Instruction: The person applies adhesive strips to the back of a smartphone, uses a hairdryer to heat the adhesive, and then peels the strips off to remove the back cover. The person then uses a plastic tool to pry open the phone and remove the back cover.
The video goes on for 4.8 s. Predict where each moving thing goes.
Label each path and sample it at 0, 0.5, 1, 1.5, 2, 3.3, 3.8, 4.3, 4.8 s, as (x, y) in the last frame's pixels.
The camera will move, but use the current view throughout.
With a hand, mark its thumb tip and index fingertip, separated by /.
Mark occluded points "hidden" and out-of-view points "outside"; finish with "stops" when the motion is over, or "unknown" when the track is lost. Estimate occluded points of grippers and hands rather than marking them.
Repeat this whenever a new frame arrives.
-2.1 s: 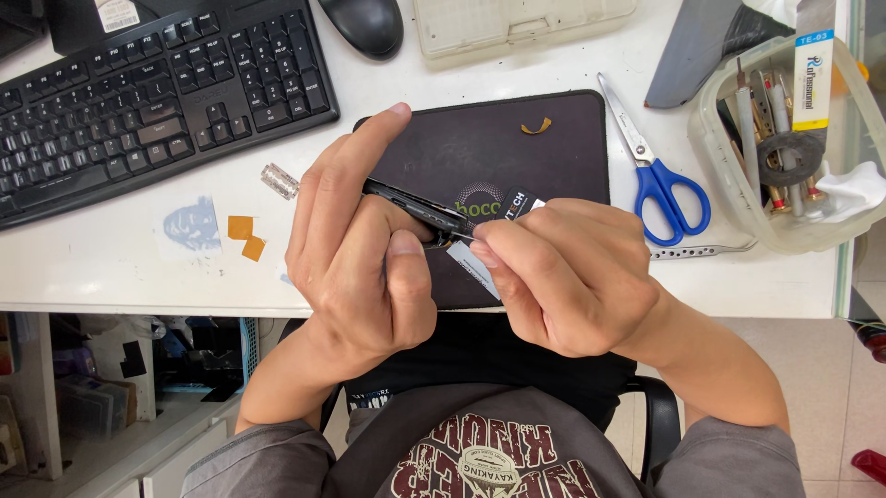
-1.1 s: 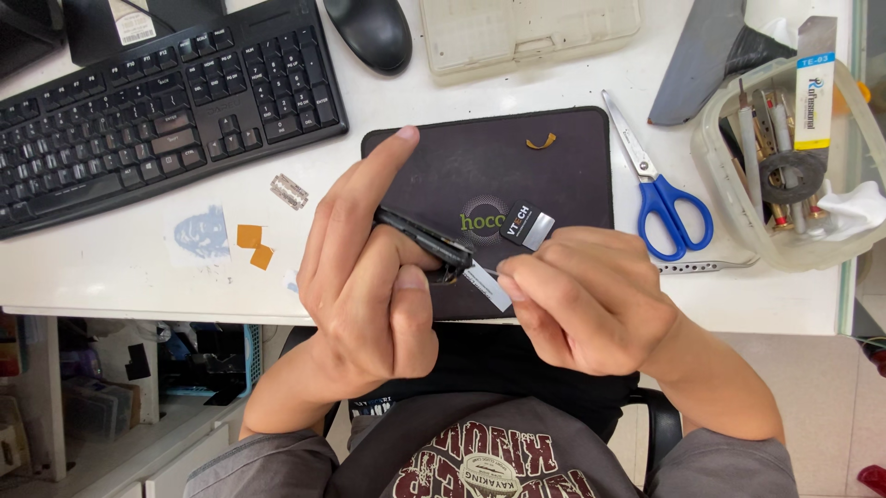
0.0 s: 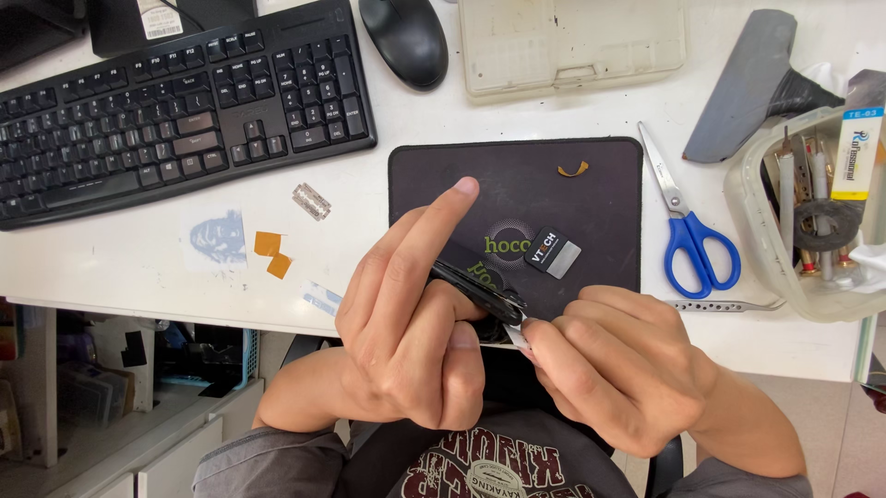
black smartphone with yellow-taped back cover: (473, 289) (472, 279) (479, 282) (500, 284) (492, 272) stops
thin printed plastic pry strip: (523, 320) (518, 314) (523, 319) (521, 305) (534, 305) (513, 304) (521, 300) (516, 300) (552, 340)
left hand: (460, 329)/(447, 305) (467, 322)/(452, 303) (467, 311)/(453, 306) (529, 334)/(485, 303) (498, 310)/(476, 302) (489, 312)/(462, 317) (498, 309)/(479, 306) (497, 313)/(470, 315) (500, 316)/(470, 313)
right hand: (534, 330)/(537, 315) (530, 309)/(537, 299) (540, 328)/(542, 310) (542, 315)/(543, 299) (552, 315)/(559, 303) (535, 325)/(532, 308) (541, 315)/(544, 302) (527, 319)/(535, 298) (573, 344)/(581, 329)

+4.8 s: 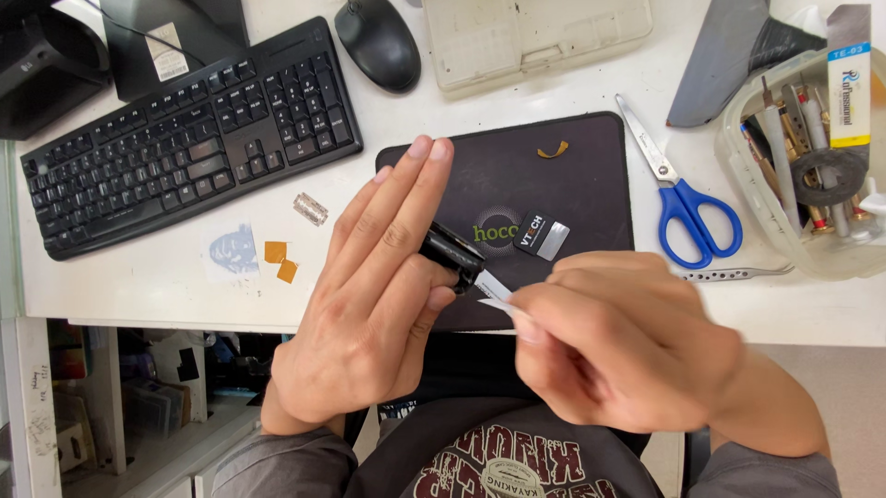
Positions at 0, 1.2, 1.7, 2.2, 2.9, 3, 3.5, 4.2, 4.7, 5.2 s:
black smartphone with yellow-taped back cover: (448, 252) (452, 248) (452, 251) (449, 257) (429, 199) (423, 186) (414, 185) (443, 193) (460, 202) (423, 180)
thin printed plastic pry strip: (501, 306) (490, 274) (495, 273) (501, 274) (502, 235) (482, 227) (458, 215) hidden hidden (529, 178)
left hand: (456, 287)/(428, 287) (468, 300)/(449, 274) (481, 291)/(440, 280) (468, 285)/(433, 286) (437, 204)/(409, 210) (437, 200)/(408, 205) (436, 189)/(399, 202) (472, 200)/(433, 211) (494, 205)/(455, 203) (395, 129)/(393, 117)
right hand: (526, 309)/(525, 291) (507, 281)/(500, 266) (500, 288)/(501, 275) (506, 286)/(507, 275) (505, 244)/(514, 240) (494, 236)/(500, 231) (482, 225)/(484, 219) (504, 231)/(518, 236) (518, 234)/(533, 241) (554, 176)/(550, 156)

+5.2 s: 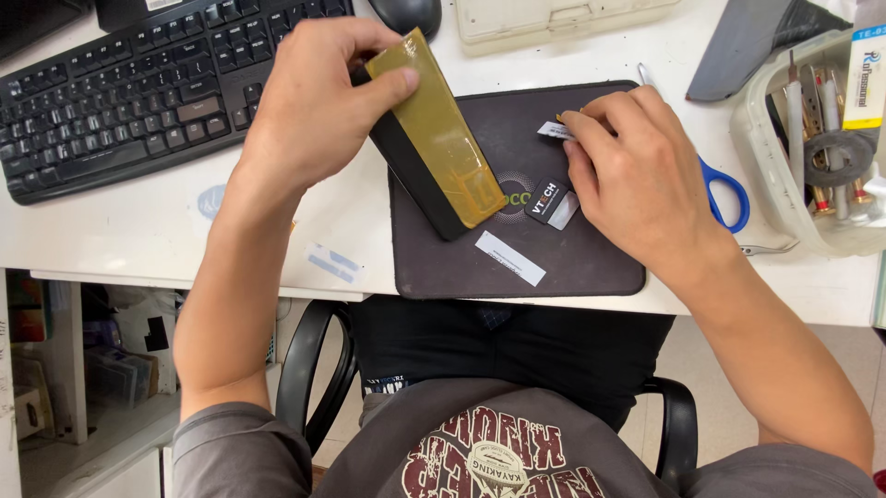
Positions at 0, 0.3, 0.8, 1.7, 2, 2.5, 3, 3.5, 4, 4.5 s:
black smartphone with yellow-taped back cover: (432, 138) (431, 154) (529, 151) (513, 166) (511, 157) (507, 181) (508, 174) (511, 169) stops
thin printed plastic pry strip: (556, 131) (577, 136) (577, 136) (577, 136) (577, 136) (577, 136) (577, 136) hidden hidden hidden
left hand: (406, 79)/(404, 67) (359, 116)/(366, 102) (441, 236)/(462, 208) (515, 198)/(545, 27) (506, 167)/(538, 13) (485, 135)/(514, 53) (491, 130)/(510, 24) (490, 144)/(503, 28) (475, 162)/(502, 31) (471, 162)/(508, 26)
right hand: (569, 140)/(567, 118) (548, 163)/(561, 101) (480, 239)/(522, 64) (495, 237)/(497, 99) (493, 231)/(484, 128) (489, 247)/(488, 159) (487, 233)/(482, 134) (488, 234)/(487, 147) (494, 230)/(491, 159) (491, 232)/(492, 164)

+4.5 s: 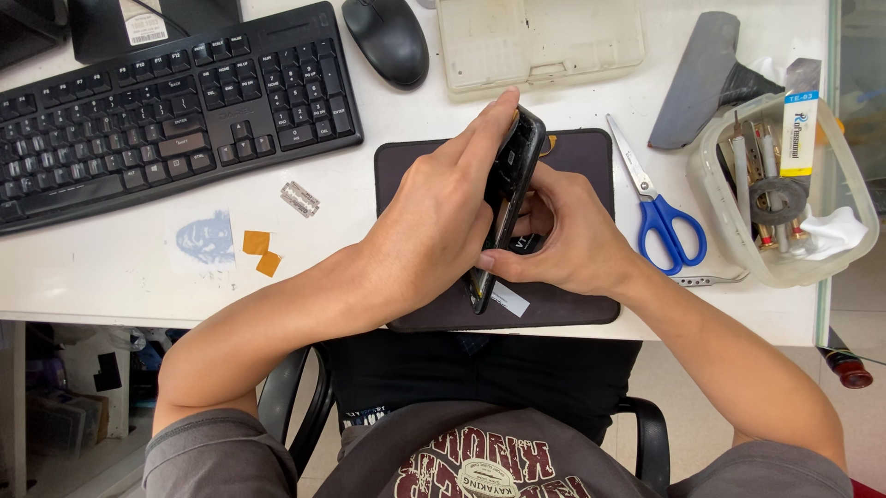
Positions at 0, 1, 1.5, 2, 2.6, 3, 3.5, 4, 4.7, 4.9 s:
black smartphone with yellow-taped back cover: (507, 205) (510, 203) (506, 209) (498, 211) (504, 218) (514, 219) (524, 227) (525, 229) (513, 177) (500, 185)
left hand: (465, 198)/(504, 86) (457, 196)/(510, 67) (457, 196)/(504, 75) (463, 196)/(498, 71) (479, 192)/(497, 128) (495, 179)/(467, 192) (507, 182)/(453, 197) (500, 193)/(445, 198) (519, 245)/(511, 105) (505, 246)/(504, 122)
right hand: (482, 261)/(481, 200) (485, 261)/(490, 207) (488, 263)/(490, 209) (485, 262)/(474, 194) (517, 246)/(478, 211) (528, 236)/(482, 218) (571, 241)/(518, 201) (562, 248)/(518, 201) (460, 243)/(485, 168) (457, 257)/(472, 185)

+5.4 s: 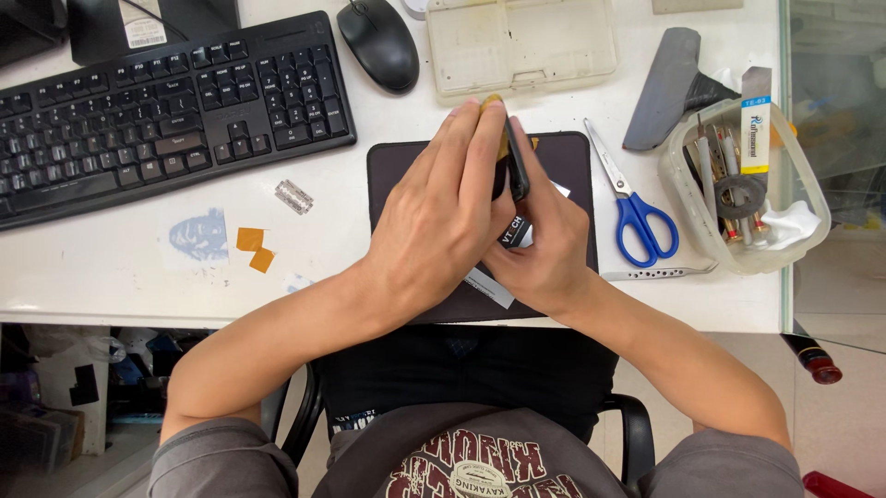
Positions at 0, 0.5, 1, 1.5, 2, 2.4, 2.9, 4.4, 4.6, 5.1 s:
black smartphone with yellow-taped back cover: (509, 163) (508, 168) (504, 172) (494, 182) (493, 178) (491, 165) (467, 186) (456, 329) (455, 310) (438, 300)
left hand: (496, 193)/(495, 100) (480, 177)/(493, 100) (466, 193)/(486, 106) (475, 185)/(479, 116) (475, 169)/(475, 120) (508, 194)/(475, 109) (451, 245)/(434, 136) (428, 367)/(459, 278) (419, 348)/(453, 265) (444, 337)/(453, 265)
right hand: (464, 221)/(526, 122) (452, 223)/(518, 135) (453, 222)/(514, 145) (442, 233)/(510, 152) (442, 233)/(508, 150) (478, 206)/(538, 103) (499, 208)/(518, 107) (486, 272)/(493, 259) (490, 271)/(499, 256) (530, 355)/(546, 324)

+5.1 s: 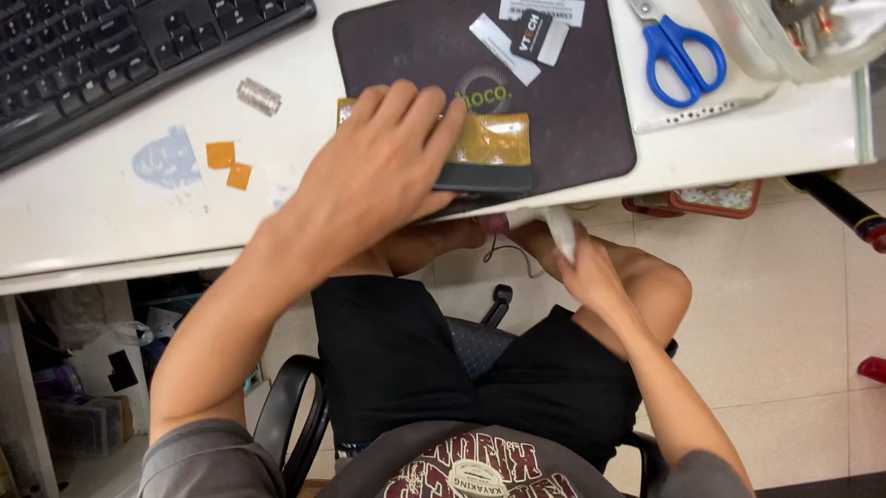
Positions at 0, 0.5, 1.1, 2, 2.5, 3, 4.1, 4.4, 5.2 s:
black smartphone with yellow-taped back cover: (440, 149) (434, 142) (434, 134) (433, 116) (434, 108) (430, 121) (429, 109) (426, 110) (413, 125)
white and pink Panasonic hairdryer: (547, 225) (791, 246) (715, 15) outside outside outside outside outside outside
left hand: (456, 199)/(450, 96) (448, 188)/(442, 113) (454, 185)/(460, 89) (460, 171)/(478, 72) (457, 172)/(462, 100) (483, 141)/(469, 116) (456, 141)/(463, 119) (459, 144)/(464, 96) (458, 180)/(463, 99)
right hand: (558, 252)/(572, 217) (773, 373)/(831, 331) (736, 160)/(803, 77) (749, 132)/(831, 37) (750, 135)/(840, 40) (752, 139)/(842, 45) (752, 123)/(854, 36) (749, 129)/(844, 43) (752, 126)/(846, 44)

